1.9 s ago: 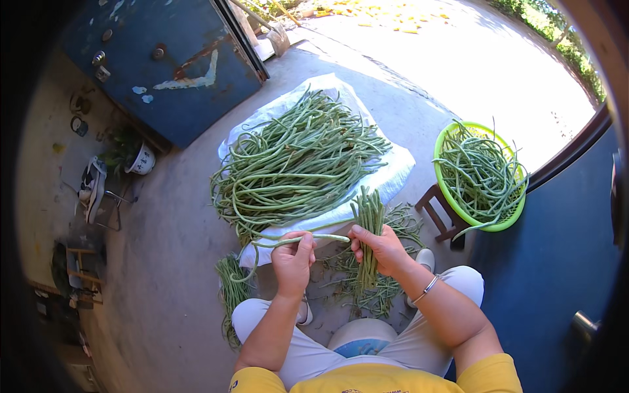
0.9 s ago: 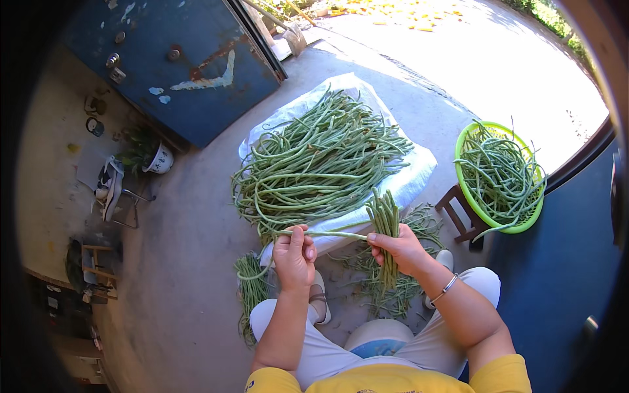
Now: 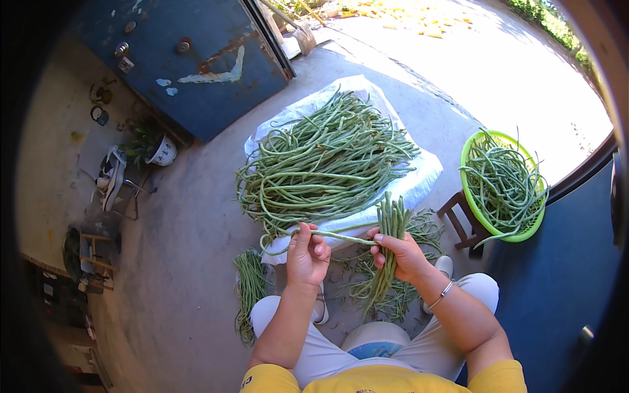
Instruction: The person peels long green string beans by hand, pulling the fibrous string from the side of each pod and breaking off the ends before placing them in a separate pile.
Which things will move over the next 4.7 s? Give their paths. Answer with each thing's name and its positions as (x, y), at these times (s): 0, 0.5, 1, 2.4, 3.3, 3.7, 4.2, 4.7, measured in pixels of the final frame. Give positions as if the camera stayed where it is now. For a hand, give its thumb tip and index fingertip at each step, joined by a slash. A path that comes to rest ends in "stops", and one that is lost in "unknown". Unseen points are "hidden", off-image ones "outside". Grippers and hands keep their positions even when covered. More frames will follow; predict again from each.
bunch of long green beans: (389, 247) (381, 246) (400, 233) (396, 237) (357, 245) (234, 241) (192, 314) (248, 286)
long green bean: (313, 232) (314, 237) (314, 221) (320, 250) stops
left hand: (300, 226)/(311, 229) (340, 229)/(347, 229) (285, 227)/(295, 225) (299, 250)/(298, 240) (370, 251)/(373, 243) (249, 257)/(238, 245) (200, 319)/(196, 318) (248, 283)/(243, 284)
right hand: (379, 235)/(373, 235) (374, 229)/(368, 224) (398, 206)/(395, 205) (388, 215)/(388, 223) (407, 216)/(375, 210) (226, 242)/(220, 211) (304, 215)/(301, 190) (306, 221)/(301, 197)

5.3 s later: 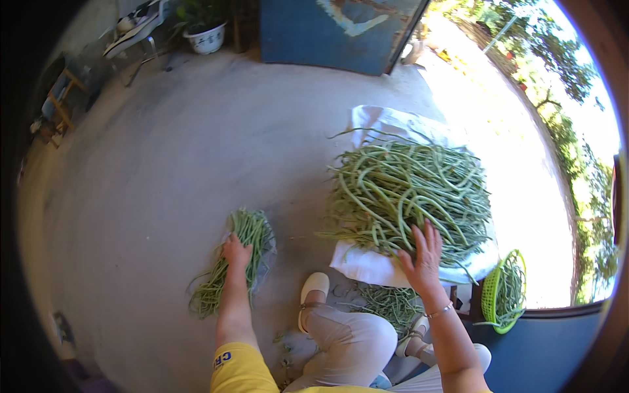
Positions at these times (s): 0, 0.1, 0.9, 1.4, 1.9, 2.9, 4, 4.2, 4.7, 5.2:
curly long green bean: hidden hidden hidden (429, 243) (505, 207) (458, 308) (452, 312) (452, 309) (448, 315) (453, 307)
left hand: (249, 247)/(233, 234) (246, 240)/(235, 229) (409, 236)/(401, 237) (427, 250)/(431, 240) (513, 194)/(510, 192) (455, 313)/(452, 310) (447, 314)/(447, 314) (450, 311)/(449, 305) (457, 304)/(455, 306) (455, 300)/(454, 299)
right hand: (403, 253)/(417, 228) (395, 251)/(412, 222) (467, 289)/(475, 279) (493, 275)/(490, 270) (491, 278)/(488, 273) (475, 290)/(469, 289) (488, 277)/(481, 279) (481, 281)/(474, 284) (481, 282)/(474, 286) (481, 289)/(473, 289)

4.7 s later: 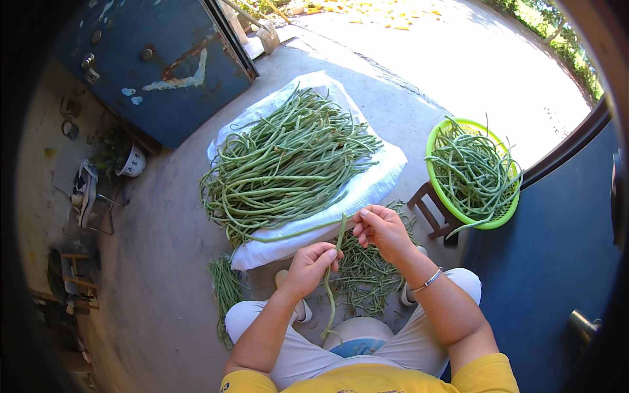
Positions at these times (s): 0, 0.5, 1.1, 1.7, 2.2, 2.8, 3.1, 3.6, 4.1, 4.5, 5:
curly long green bean: (329, 268) (330, 258) (334, 258) (348, 259) (336, 246) (339, 249) (340, 245) (347, 232) (333, 233) (343, 242) (343, 265)
left hand: (334, 252)/(342, 254) (332, 249)/(336, 247) (330, 249)/(334, 244) (315, 230)/(321, 231) (306, 231)/(311, 233) (316, 240)/(325, 249) (320, 235)/(326, 239) (303, 238)/(311, 231) (323, 244)/(322, 241) (338, 254)/(334, 250) (344, 257)/(339, 240)
right hand: (363, 210)/(356, 220) (358, 221)/(355, 224) (355, 229)/(352, 240) (453, 171)/(439, 164) (344, 256)/(346, 252) (348, 249)/(348, 243) (350, 240)/(346, 234) (356, 220)/(353, 216) (359, 241)/(349, 228) (372, 227)/(367, 223) (369, 234)/(364, 228)

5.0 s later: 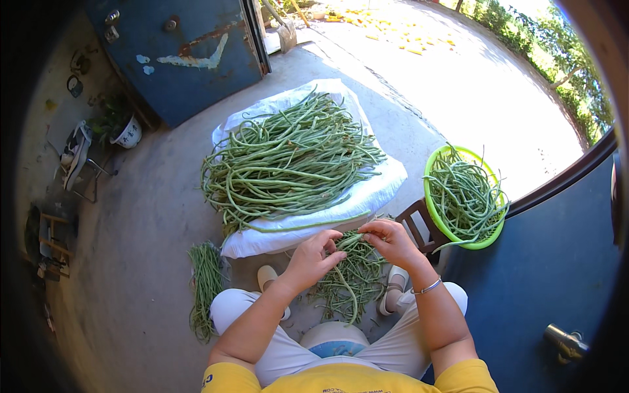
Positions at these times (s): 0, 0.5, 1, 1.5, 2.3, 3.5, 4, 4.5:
curly long green bean: (339, 263) (345, 249) (343, 256) (332, 252) (345, 249) (357, 267) (353, 259) (340, 265)
left hand: (340, 255)/(338, 238) (346, 250)/(347, 248) (348, 256)/(353, 254) (333, 235)/(337, 234) (327, 231)/(324, 235) (326, 238)/(324, 244) (331, 251)/(327, 257) (339, 252)/(340, 254)
right hand: (367, 236)/(363, 231) (370, 236)/(367, 237) (370, 240)/(366, 247) (397, 207)/(384, 213) (345, 247)/(343, 254) (356, 229)/(347, 233) (369, 217)/(358, 218) (355, 229)/(346, 228)

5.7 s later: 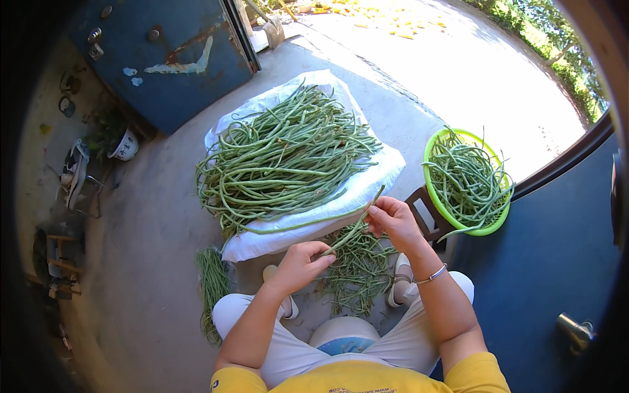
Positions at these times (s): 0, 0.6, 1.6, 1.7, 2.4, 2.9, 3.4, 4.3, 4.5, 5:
curly long green bean: (351, 234) (353, 218) (352, 210) (353, 210) hidden hidden hidden hidden hidden hidden
pale hooked green bean: hidden hidden hidden hidden hidden hidden (339, 202) (323, 221) (322, 223) (321, 232)
left hand: (333, 260)/(332, 256) (335, 254)/(337, 243) (315, 242)/(311, 242) (314, 240)/(310, 241) (314, 240)/(306, 239) (296, 168)/(302, 172) (319, 190)/(328, 194) (313, 219)/(320, 213) (314, 220)/(321, 215) (314, 230)/(322, 227)
right hand: (370, 209)/(365, 212) (355, 231)/(347, 235) (348, 234)/(344, 235) (348, 234)/(344, 235) (447, 173)/(439, 170) (414, 175)/(406, 174) (392, 190)/(380, 198) (380, 244)/(383, 256) (377, 253)/(380, 265) (369, 249)/(367, 269)

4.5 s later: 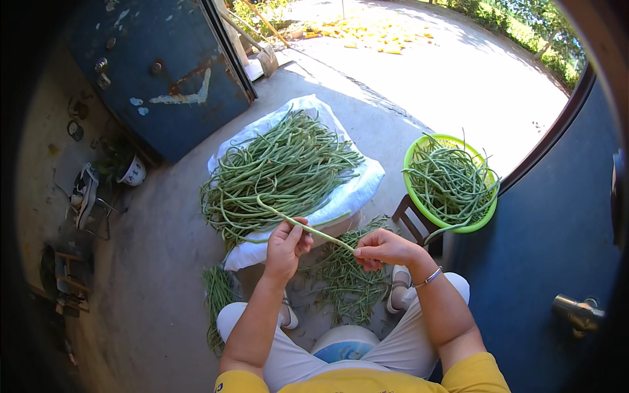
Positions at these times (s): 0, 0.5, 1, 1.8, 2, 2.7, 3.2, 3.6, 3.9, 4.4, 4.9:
pale hooked green bean: (305, 227) (304, 236) (301, 238) (301, 236) (312, 240) (288, 233) (278, 226) (312, 243) (312, 245) (309, 247) (303, 243)
left hand: (298, 225)/(304, 221) (299, 234)/(307, 231) (302, 239)/(310, 238) (301, 237)/(308, 235) (313, 242)/(319, 239) (282, 229)/(287, 226) (277, 226)/(283, 224) (316, 251)/(324, 246) (312, 244)/(318, 244) (310, 246)/(315, 253) (304, 241)/(310, 247)
right hand: (356, 252)/(360, 263) (347, 248)/(349, 268) (343, 268)/(338, 273) (335, 259)/(334, 266) (332, 259)/(331, 267) (336, 269)/(343, 271) (341, 284)/(339, 281) (333, 260)/(335, 269) (336, 266)/(337, 271) (337, 256)/(336, 250) (331, 261)/(330, 251)

